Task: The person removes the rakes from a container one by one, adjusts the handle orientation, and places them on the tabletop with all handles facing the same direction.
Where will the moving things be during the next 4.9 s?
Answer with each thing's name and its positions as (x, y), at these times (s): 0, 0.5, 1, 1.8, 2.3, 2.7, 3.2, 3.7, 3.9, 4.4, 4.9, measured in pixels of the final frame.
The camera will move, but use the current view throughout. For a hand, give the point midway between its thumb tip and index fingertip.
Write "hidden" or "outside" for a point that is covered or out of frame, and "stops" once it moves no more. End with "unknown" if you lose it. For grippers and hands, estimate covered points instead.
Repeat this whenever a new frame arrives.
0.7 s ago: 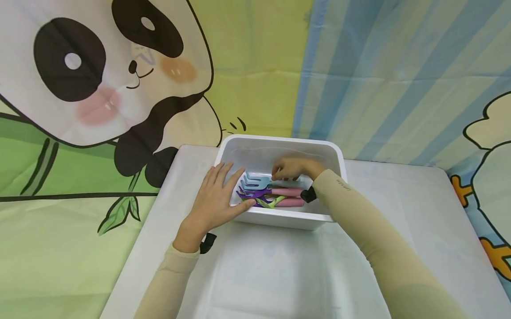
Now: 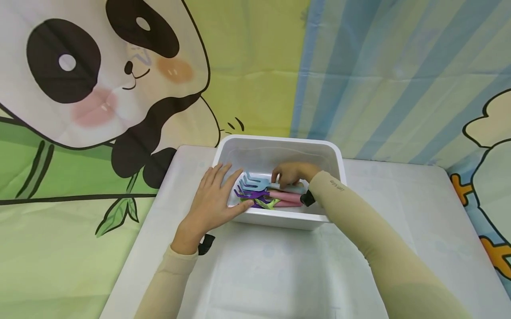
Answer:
light blue hand rake: (274, 184) (274, 184) (275, 183) (275, 183) (274, 183) (275, 180) (278, 178) (281, 177) (281, 176) (286, 175) (299, 171)
right hand: (277, 186) (277, 187) (280, 188) (277, 187) (276, 186) (274, 182) (277, 181) (281, 182) (281, 181) (286, 182) (300, 177)

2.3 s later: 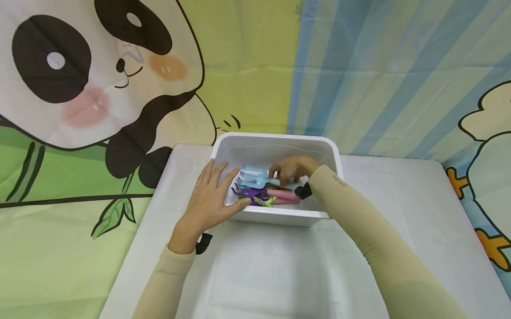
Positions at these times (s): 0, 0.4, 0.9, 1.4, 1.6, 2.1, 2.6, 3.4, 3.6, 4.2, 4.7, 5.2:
light blue hand rake: (271, 181) (272, 178) (275, 175) (278, 174) (279, 174) (284, 173) (296, 168) (329, 159) (341, 159) (361, 168) (360, 180) (358, 187)
right hand: (273, 184) (271, 180) (274, 179) (278, 180) (279, 179) (283, 179) (297, 174) (330, 164) (340, 163) (360, 170) (360, 184) (358, 190)

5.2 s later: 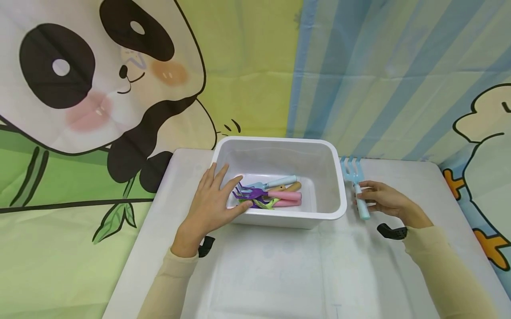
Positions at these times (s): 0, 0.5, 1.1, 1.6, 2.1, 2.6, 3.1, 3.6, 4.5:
right hand: (357, 191) (353, 193) (351, 191) (352, 191) (358, 181) (355, 164) (339, 151) (305, 146) (264, 164)

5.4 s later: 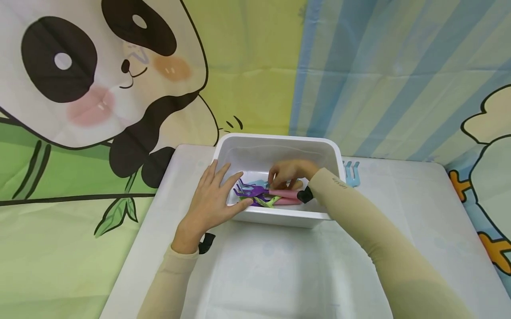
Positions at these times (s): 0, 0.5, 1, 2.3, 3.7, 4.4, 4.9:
purple rake with pink handle: (270, 191) (270, 191) (271, 190) (272, 184) (284, 169) (307, 164) (336, 163)
right hand: (269, 188) (268, 194) (271, 194) (270, 187) (283, 174) (305, 166) (334, 165)

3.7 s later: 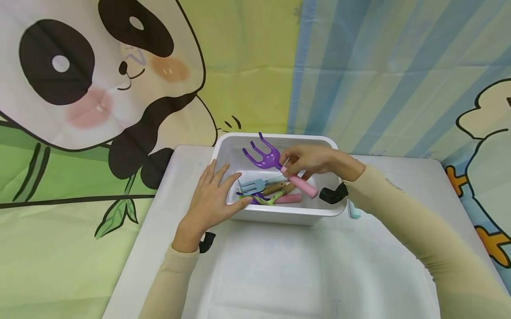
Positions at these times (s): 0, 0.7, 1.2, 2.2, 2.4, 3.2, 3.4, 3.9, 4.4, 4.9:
purple rake with pink handle: (283, 167) (305, 162) (333, 161) (374, 175) (377, 179) (373, 188) stops
right hand: (281, 172) (303, 164) (332, 162) (373, 176) (376, 180) (370, 190) (370, 190) (370, 191) (372, 193) (375, 194)

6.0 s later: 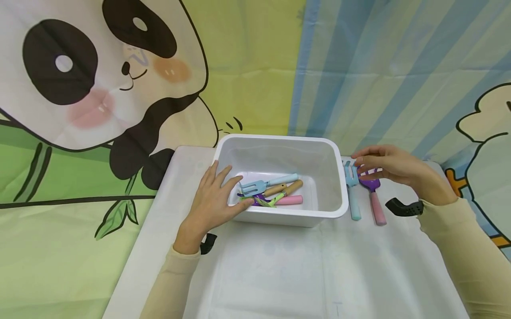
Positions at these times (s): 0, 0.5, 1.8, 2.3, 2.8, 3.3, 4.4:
right hand: (355, 160) (323, 156) (265, 171) (267, 177) (271, 184) (273, 188) (271, 183)

